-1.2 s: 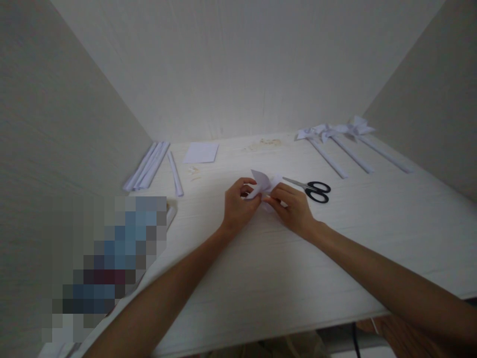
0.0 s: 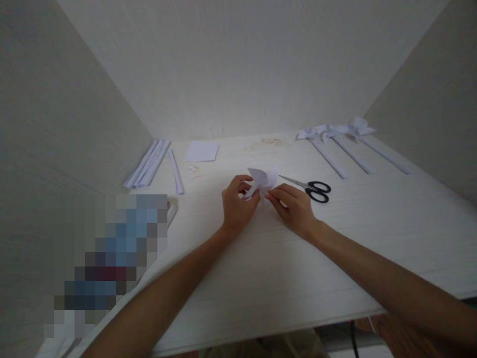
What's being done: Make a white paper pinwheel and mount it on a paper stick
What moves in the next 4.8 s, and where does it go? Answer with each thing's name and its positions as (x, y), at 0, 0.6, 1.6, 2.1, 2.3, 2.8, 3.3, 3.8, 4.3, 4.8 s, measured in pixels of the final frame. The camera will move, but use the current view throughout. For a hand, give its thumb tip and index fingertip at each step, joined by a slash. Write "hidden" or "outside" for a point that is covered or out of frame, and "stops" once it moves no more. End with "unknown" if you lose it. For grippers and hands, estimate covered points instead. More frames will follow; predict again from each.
right hand: (268, 198)/(266, 200) (265, 195)/(274, 206) (267, 195)/(275, 205) (270, 194)/(271, 202) (270, 195)/(271, 204) (269, 193)/(274, 201) stops

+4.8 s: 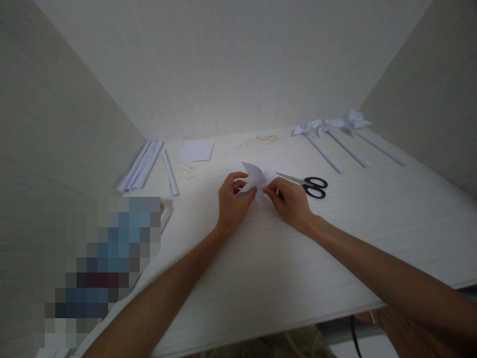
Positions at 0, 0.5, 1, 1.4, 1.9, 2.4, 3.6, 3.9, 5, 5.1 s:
right hand: (265, 189)/(270, 196) (265, 189)/(270, 196) (265, 190)/(269, 197) (265, 190)/(269, 196) (265, 189)/(269, 196) (265, 186)/(269, 192) (264, 192)/(271, 202) (263, 192)/(271, 203) (263, 195)/(254, 196) (263, 195)/(256, 196)

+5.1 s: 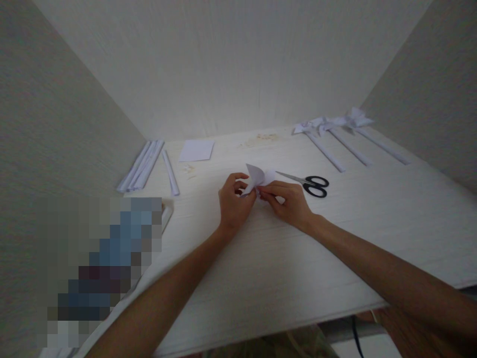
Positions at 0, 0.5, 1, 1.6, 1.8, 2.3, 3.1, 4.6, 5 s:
right hand: (264, 194)/(256, 195) (265, 194)/(263, 197) (266, 187)/(266, 192) (266, 186)/(268, 194) (266, 187)/(268, 194) (261, 191)/(266, 197) (260, 194)/(264, 201) (261, 201)/(255, 202) (261, 200)/(254, 202)

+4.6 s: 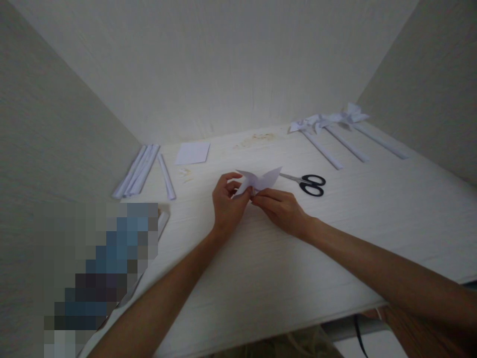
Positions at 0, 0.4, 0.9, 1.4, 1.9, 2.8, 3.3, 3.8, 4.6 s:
right hand: (256, 203)/(251, 205) (257, 202)/(250, 204) (257, 203)/(250, 204) (257, 203)/(251, 204) (258, 203)/(250, 203) (258, 201)/(251, 202) (261, 194)/(257, 195) (263, 192)/(257, 194) (264, 189)/(258, 193)

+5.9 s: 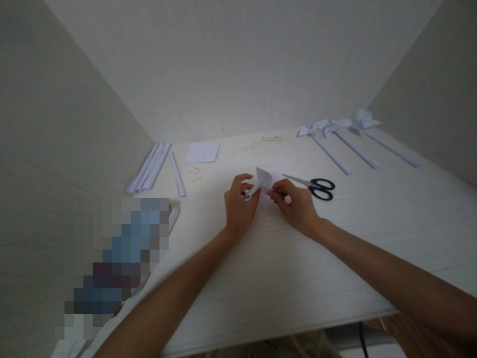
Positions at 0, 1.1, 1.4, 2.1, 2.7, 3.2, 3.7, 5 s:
right hand: (269, 193)/(271, 194) (270, 192)/(273, 198) (269, 193)/(275, 200) (273, 186)/(275, 196) (268, 191)/(277, 203) (271, 192)/(271, 196) (265, 200)/(275, 202) (272, 190)/(272, 193)

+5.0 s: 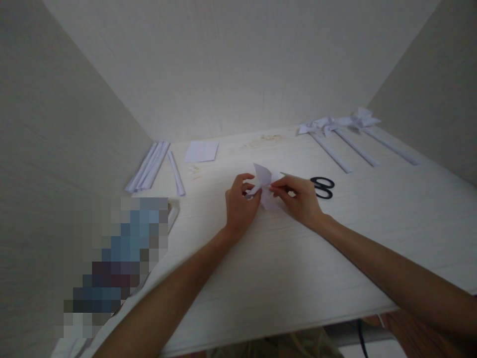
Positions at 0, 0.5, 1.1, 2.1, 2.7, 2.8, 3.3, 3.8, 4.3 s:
right hand: (271, 189)/(271, 191) (271, 186)/(274, 192) (274, 182)/(276, 187) (271, 185)/(276, 191) (270, 188)/(277, 197) (269, 191)/(275, 198) (268, 192)/(273, 201) (264, 200)/(271, 205) (266, 197)/(271, 202)

